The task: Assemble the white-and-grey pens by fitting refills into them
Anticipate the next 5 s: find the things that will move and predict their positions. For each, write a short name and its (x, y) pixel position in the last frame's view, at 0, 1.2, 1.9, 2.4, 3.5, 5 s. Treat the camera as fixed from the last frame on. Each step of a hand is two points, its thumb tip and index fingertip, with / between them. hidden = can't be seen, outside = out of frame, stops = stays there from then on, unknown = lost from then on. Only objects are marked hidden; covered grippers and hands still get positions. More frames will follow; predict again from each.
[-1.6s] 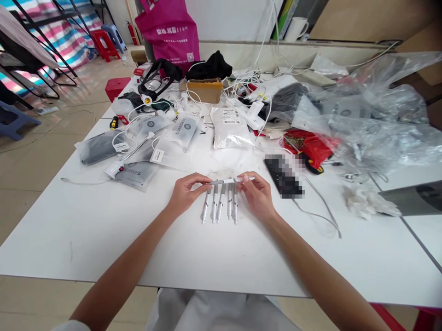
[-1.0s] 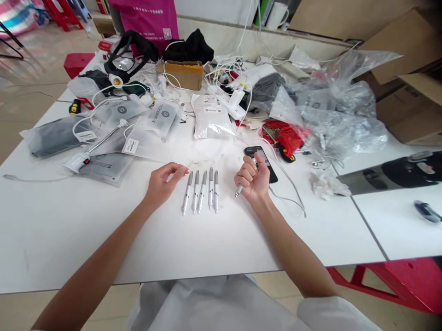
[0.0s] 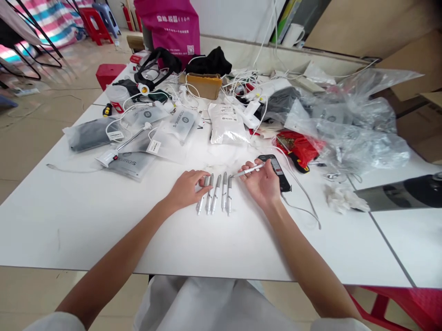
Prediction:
white-and-grey pen: (249, 171) hidden (232, 182) stops
white-and-grey pen: (202, 195) (217, 182) (223, 184) (222, 186) (220, 193) (221, 185)
left hand: (211, 188)/(211, 179) (207, 176)/(206, 175) (214, 181)/(220, 176) (214, 182)/(216, 179) (209, 182)/(225, 181) (216, 184)/(212, 175)
right hand: (272, 154)/(258, 166) (217, 187)/(215, 182) (226, 189)/(224, 193) (224, 192)/(222, 195) (225, 190)/(227, 215) (220, 190)/(221, 190)

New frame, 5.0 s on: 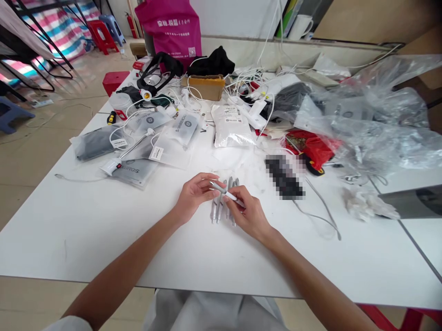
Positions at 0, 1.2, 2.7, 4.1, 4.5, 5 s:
white-and-grey pen: (227, 193) (221, 190) (219, 179) (222, 194) stops
left hand: (221, 193)/(217, 182) (220, 188)/(213, 188) (199, 169)/(201, 171) (226, 199)/(222, 192) stops
right hand: (226, 199)/(227, 198) (229, 196)/(223, 194) (237, 189)/(229, 180) (227, 199)/(225, 195) (227, 198)/(226, 194) (227, 200)/(222, 197)

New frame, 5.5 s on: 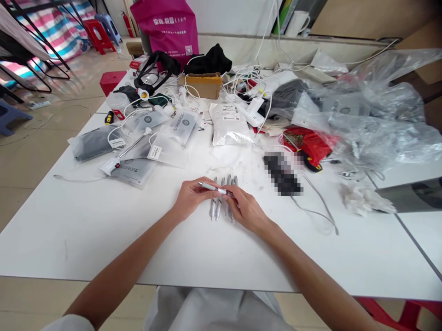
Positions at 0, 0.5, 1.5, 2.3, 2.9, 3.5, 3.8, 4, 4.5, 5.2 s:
white-and-grey pen: (218, 190) (222, 187) (222, 191) (225, 186) (223, 184) (223, 189) (223, 185) (230, 181) (257, 186) (250, 181)
left hand: (222, 196)/(220, 190) (215, 186)/(213, 181) (209, 182)/(214, 178) (206, 177)/(210, 176) (205, 177)/(208, 175) (207, 179)/(209, 177) (206, 177)/(207, 176) (211, 183)/(213, 175) (202, 174)/(209, 178) (220, 196)/(222, 190)
right hand: (226, 198)/(222, 195) (228, 195)/(225, 193) (228, 193)/(224, 202) (226, 192)/(227, 192) (232, 186)/(230, 196) (236, 182)/(232, 199) (234, 185)/(237, 196) (252, 174)/(250, 181) (274, 163)/(269, 182) (272, 162)/(259, 176)

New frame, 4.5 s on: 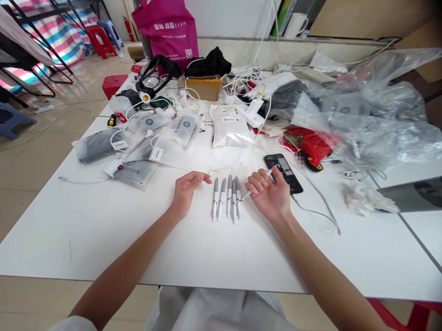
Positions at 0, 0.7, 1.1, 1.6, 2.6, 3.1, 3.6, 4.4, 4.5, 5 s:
white-and-grey pen: (257, 185) (250, 179) (254, 200) (243, 195) (240, 185) stops
white-and-grey pen: (215, 200) (214, 201) (211, 188) (204, 182) (224, 186) stops
left hand: (202, 173)/(210, 178) (221, 196)/(223, 189) (209, 192)/(216, 185) (207, 177)/(208, 171) (216, 189)/(213, 179) (210, 181)/(215, 174) (217, 188)/(215, 176) (218, 188)/(216, 184) stops
right hand: (274, 162)/(269, 181) (272, 161)/(259, 175) (251, 207)/(246, 194) (244, 216)/(241, 199) (229, 193)/(227, 190) (229, 194)/(226, 193) (228, 195)/(226, 193) (229, 194)/(226, 191) (229, 194)/(227, 190) (229, 194)/(223, 190)

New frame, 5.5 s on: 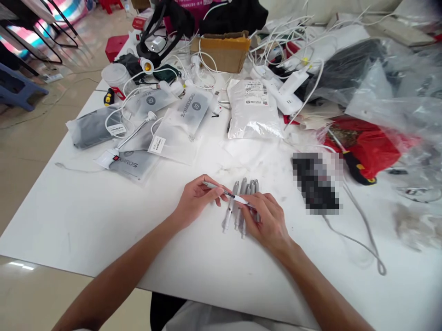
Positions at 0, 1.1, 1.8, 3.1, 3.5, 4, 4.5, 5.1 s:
white-and-grey pen: (232, 196) (230, 189) (232, 197) (232, 202) (232, 204) stops
left hand: (224, 189)/(220, 191) (213, 175)/(212, 178) (230, 199)/(223, 191) (236, 210)/(232, 202) (236, 213)/(234, 203) stops
right hand: (241, 204)/(238, 197) (245, 200)/(243, 195) (243, 205)/(238, 199) (239, 210)/(234, 205) (238, 211)/(235, 208) stops

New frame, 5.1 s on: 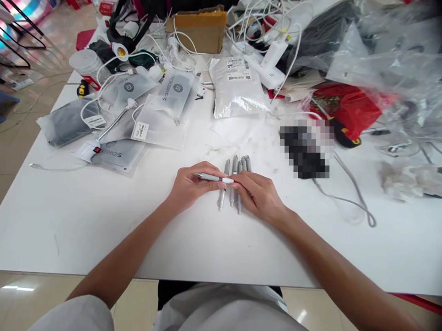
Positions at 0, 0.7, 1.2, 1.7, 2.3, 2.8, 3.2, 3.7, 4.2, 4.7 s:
left hand: (229, 188)/(226, 178) (231, 191)/(229, 180) (230, 192)/(228, 179) (227, 184)/(225, 177) (226, 185)/(224, 176) (225, 180)/(220, 168) (223, 179)/(220, 171) (219, 172)/(218, 170) (216, 169)/(219, 168) (215, 167)/(220, 171)
right hand: (233, 185)/(229, 184) (233, 187)/(228, 187) (233, 186)/(230, 187) (235, 184)/(232, 187) (233, 184)/(231, 185) (233, 184)/(231, 182) (234, 182)/(232, 182) (235, 183)/(233, 182) (230, 186)/(231, 186) (226, 193)/(228, 185)

